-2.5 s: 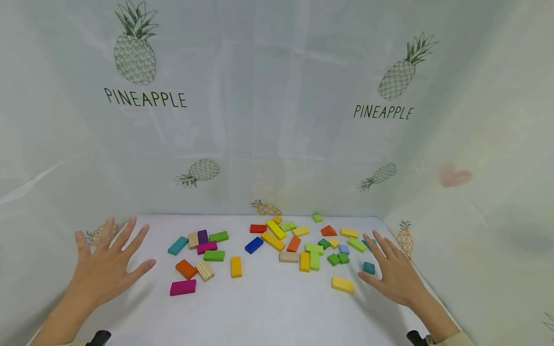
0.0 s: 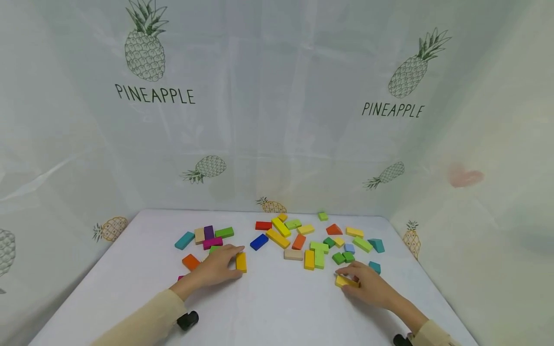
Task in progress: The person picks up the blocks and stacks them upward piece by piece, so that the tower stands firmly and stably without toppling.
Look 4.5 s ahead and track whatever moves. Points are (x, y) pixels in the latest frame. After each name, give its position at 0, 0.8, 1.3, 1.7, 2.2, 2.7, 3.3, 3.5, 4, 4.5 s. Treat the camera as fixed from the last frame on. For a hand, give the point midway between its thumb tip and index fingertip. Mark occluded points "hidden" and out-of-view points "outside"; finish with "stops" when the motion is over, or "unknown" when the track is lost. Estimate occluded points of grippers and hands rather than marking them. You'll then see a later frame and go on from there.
golden yellow block: (241, 262) (242, 265) (242, 267) (242, 270) (245, 274) (250, 278) (254, 280) stops
pale yellow block: (345, 282) (344, 287) (339, 287) (335, 287) (322, 288) (301, 283) (286, 281) (283, 282) (270, 282) (265, 281)
left hand: (243, 265) (242, 270) (243, 273) (244, 275) (248, 280) (253, 284) (257, 286) stops
right hand: (341, 285) (345, 293) (340, 292) (335, 293) (320, 293) (299, 290) (284, 288) (281, 287) (269, 287) (263, 286)

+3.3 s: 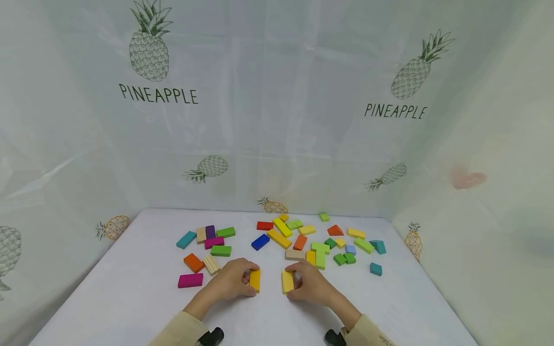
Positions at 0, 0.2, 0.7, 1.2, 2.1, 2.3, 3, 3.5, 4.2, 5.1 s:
pale yellow block: (287, 282) (284, 282) (271, 282) (266, 281) stops
plain wooden block: (295, 255) (295, 255) (295, 255) (295, 255) (295, 255) (295, 255) (292, 256) (291, 260) (286, 275) (276, 280)
right hand: (286, 288) (282, 287) (270, 287) (264, 286) (273, 277) (283, 266) (291, 263) (289, 264) (284, 280) (273, 287)

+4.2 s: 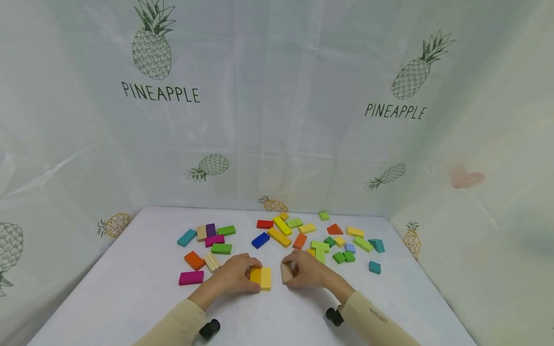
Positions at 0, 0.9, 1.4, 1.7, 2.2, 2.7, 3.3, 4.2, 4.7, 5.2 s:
plain wooden block: (287, 273) (276, 277) stops
golden yellow block: (311, 253) (311, 253) (311, 253) (311, 253) (311, 253) (310, 256) (310, 259) (305, 266) (296, 275) (287, 277)
right hand: (284, 278) (274, 285) (269, 284) (268, 283) (266, 282) (285, 270) (309, 262) (303, 272) (293, 281) (285, 284)

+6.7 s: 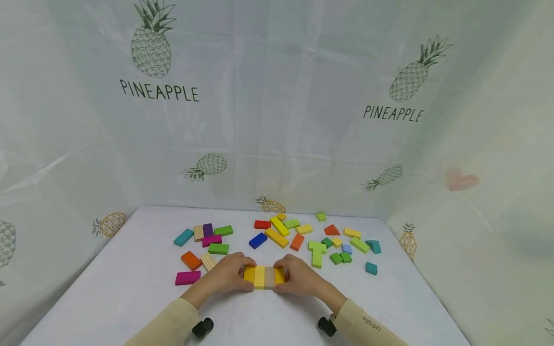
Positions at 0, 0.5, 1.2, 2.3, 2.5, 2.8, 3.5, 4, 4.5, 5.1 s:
light green block: (317, 259) (317, 259) (317, 256) (307, 261) (305, 263) (297, 261) (267, 260) (259, 261) (255, 262) (255, 262)
right hand: (273, 284) (276, 282) (312, 260) (310, 266) (307, 267) (299, 263) (268, 262) (261, 262) stops

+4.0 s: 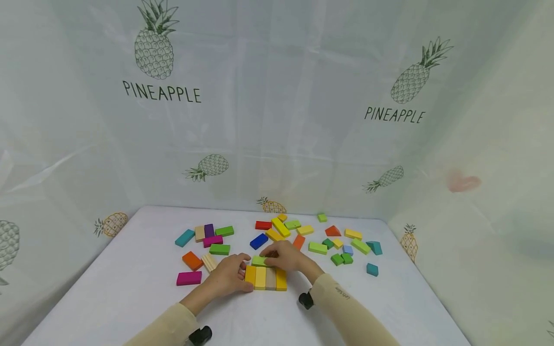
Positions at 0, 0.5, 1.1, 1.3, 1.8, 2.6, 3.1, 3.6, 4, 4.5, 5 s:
orange block: (299, 242) (299, 242) (299, 242) (299, 242) (297, 243) (294, 251) (291, 255) (281, 261) (275, 263) stops
right hand: (262, 263) (257, 265) (258, 264) (267, 259) (291, 249) (295, 256) (291, 260) (281, 264) (276, 265) stops

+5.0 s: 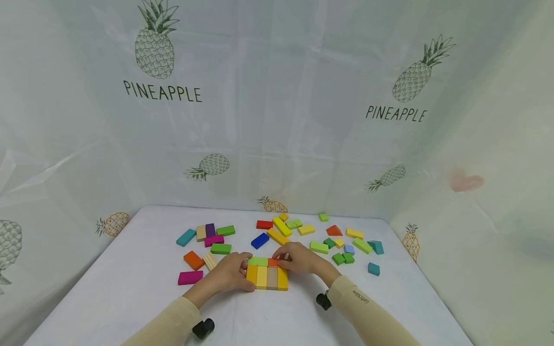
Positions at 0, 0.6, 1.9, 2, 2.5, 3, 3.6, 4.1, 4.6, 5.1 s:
light green block: (319, 247) (319, 247) (318, 250) (316, 252) (305, 266) (283, 287) (274, 294) (268, 295) (260, 293) (255, 293)
right hand: (275, 266) (288, 260) (321, 256) (320, 257) (307, 270) (284, 293) (274, 302) (271, 302) (263, 301) (258, 300)

